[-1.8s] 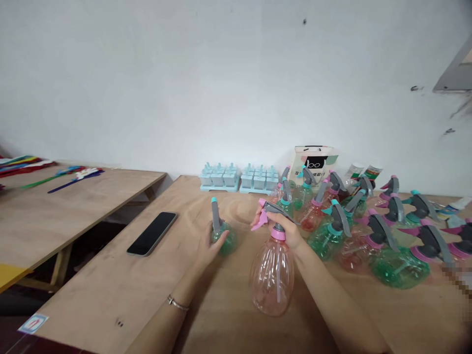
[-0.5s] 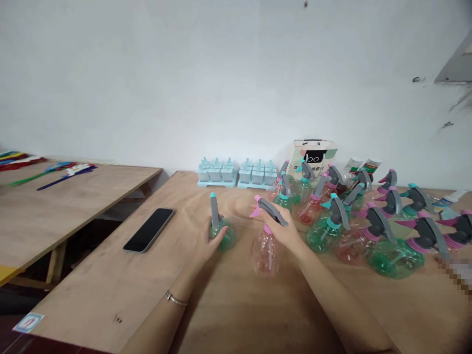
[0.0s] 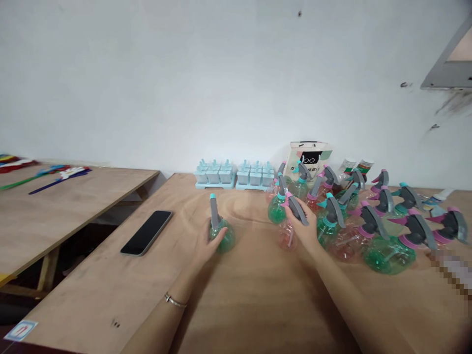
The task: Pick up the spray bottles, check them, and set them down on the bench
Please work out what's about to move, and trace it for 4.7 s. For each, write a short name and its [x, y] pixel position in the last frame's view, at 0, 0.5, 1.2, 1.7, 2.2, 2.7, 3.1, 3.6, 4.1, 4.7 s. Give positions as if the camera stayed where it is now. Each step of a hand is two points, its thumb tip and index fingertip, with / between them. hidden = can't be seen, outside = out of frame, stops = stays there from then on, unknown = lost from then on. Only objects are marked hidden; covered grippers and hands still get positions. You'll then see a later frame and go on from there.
pink spray bottle: [291, 226] [297, 234] stops
green spray bottle: [220, 230] [220, 230] [220, 230] [220, 230] [219, 230] [219, 230] [221, 230] [245, 250] [256, 253] [249, 243]
left hand: [224, 227]/[221, 221] [225, 227]/[221, 222] [225, 227]/[221, 220] [225, 227]/[221, 220] [284, 289]/[274, 298] [268, 302]/[271, 303] [227, 221]/[210, 199] [252, 209]/[255, 211] [263, 218]/[263, 225] [254, 211]/[255, 213]
right hand: [285, 207]/[288, 198] [287, 225]/[314, 200] [304, 217]/[307, 209] [321, 258]/[328, 231] [260, 270]/[245, 241] [259, 309]/[240, 277] [266, 271]/[274, 279] [262, 275]/[265, 283] [262, 280]/[263, 285] [256, 292]/[250, 270]

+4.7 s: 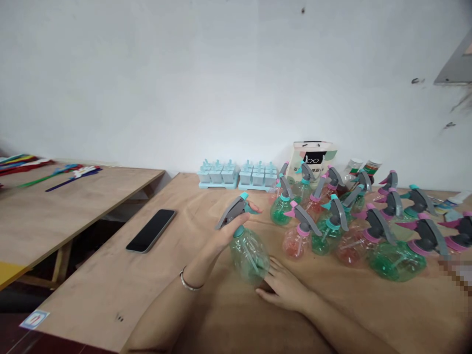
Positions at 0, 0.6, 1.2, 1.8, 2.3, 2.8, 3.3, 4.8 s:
pink spray bottle: [297, 234] [297, 234] [297, 234] [297, 234] [297, 234] [283, 232] [250, 228] [241, 267]
green spray bottle: [247, 244] [247, 241] [202, 209] [194, 194] [189, 184] stops
left hand: [252, 212]/[255, 214] [256, 214]/[252, 222] [208, 191]/[205, 185] unknown
right hand: [256, 293]/[250, 270] [255, 294]/[249, 272] [257, 294]/[250, 272] [261, 286]/[252, 274] [299, 263]/[313, 255] [285, 255]/[296, 234] [284, 235]/[281, 227] [278, 216]/[288, 204]

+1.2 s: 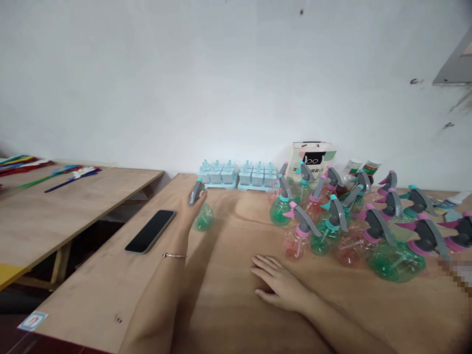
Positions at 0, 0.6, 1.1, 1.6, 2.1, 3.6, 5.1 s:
pink spray bottle: [298, 235] [298, 235] [298, 235] [282, 233] [249, 229] [240, 269] [230, 234]
green spray bottle: [201, 209] [194, 195] [189, 185] stops
right hand: [256, 295]/[249, 273] [261, 287]/[252, 275] [299, 264]/[313, 256] [285, 256]/[295, 235] [284, 235]/[280, 228] [277, 216]/[288, 204] [275, 217]/[287, 204]

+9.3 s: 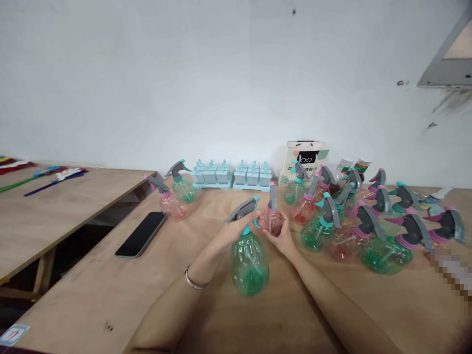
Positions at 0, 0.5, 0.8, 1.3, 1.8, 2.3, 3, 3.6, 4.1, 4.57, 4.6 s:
green spray bottle: [249, 252] [244, 244] [209, 230] [159, 223] stops
pink spray bottle: [271, 215] [271, 215] [272, 217] [271, 217] [270, 216] [265, 222] [249, 224] [258, 232] stops
green spray bottle: [319, 228] [319, 228] [319, 228] [319, 228] [319, 228] [319, 228] [319, 229] [296, 223] [295, 224] stops
left hand: [263, 209]/[260, 217] [262, 209]/[258, 214] [222, 201]/[218, 200] [155, 200]/[150, 202] [158, 201]/[135, 196] [272, 222]/[252, 190] [255, 203]/[253, 203] [267, 206]/[263, 215] [269, 211]/[266, 214] [262, 205]/[260, 212] [259, 203]/[257, 212]
right hand: [263, 230]/[278, 212] [263, 230]/[277, 212] [263, 230]/[277, 212] [264, 229]/[277, 212] [263, 229]/[277, 212] [259, 238]/[268, 215] [309, 238]/[331, 229] [291, 235]/[306, 219] [290, 236]/[303, 219] stops

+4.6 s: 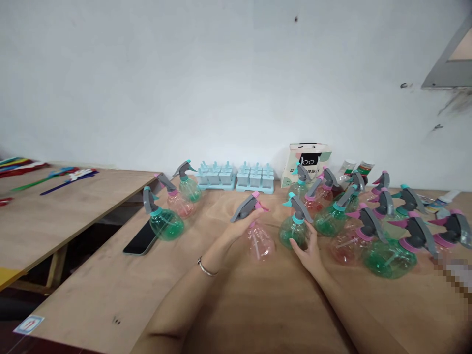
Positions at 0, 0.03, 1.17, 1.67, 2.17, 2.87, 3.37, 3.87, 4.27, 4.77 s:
pink spray bottle: [259, 232] [257, 232] [152, 251] [144, 245] stops
green spray bottle: [294, 227] [294, 227] [295, 228] [295, 228] [292, 228] [261, 233] [264, 254] [270, 244] [272, 241] [267, 240]
pink spray bottle: [311, 202] [311, 202] [311, 202] [311, 202] [311, 202] [311, 202] [308, 206] [305, 206] stops
left hand: [264, 206]/[262, 213] [261, 204]/[259, 213] [150, 223]/[149, 222] [142, 216]/[130, 217] [202, 230]/[180, 220] [269, 208]/[265, 202] [275, 199]/[283, 211] [278, 207]/[277, 212] [273, 205]/[273, 211] [272, 205]/[269, 215]
right hand: [291, 238]/[304, 221] [291, 238]/[304, 221] [291, 239]/[303, 222] [291, 239]/[302, 221] [287, 240]/[299, 221] [304, 228]/[312, 215] [296, 213]/[317, 202] [292, 213]/[314, 203] [291, 214]/[312, 203] [290, 216]/[309, 204]

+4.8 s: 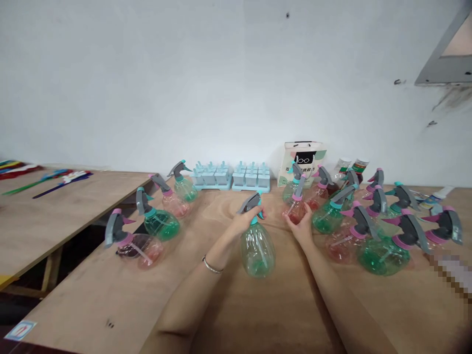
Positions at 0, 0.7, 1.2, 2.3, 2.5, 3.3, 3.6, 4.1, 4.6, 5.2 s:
green spray bottle: [257, 241] [236, 212] [210, 188] [204, 183] stops
pink spray bottle: [296, 206] [296, 206] [289, 208] [267, 234] [262, 242] [248, 236] [237, 231] [237, 233] [241, 236] [249, 230]
green spray bottle: [291, 187] [291, 187] [291, 187] [291, 187] [291, 187] [287, 195] [292, 219] stops
left hand: [265, 205]/[263, 215] [246, 195]/[241, 188] [221, 196]/[201, 189] [278, 224]/[269, 207] [272, 222]/[268, 206] [260, 211]/[260, 202] [242, 195]/[251, 195] [249, 195]/[252, 204] [263, 203]/[265, 208] [270, 210]/[272, 209]
right hand: [285, 215]/[304, 202] [285, 215]/[303, 202] [281, 218]/[297, 203] [281, 235]/[276, 224] [290, 212]/[297, 201] [279, 207]/[297, 194] [285, 231]/[300, 212] stops

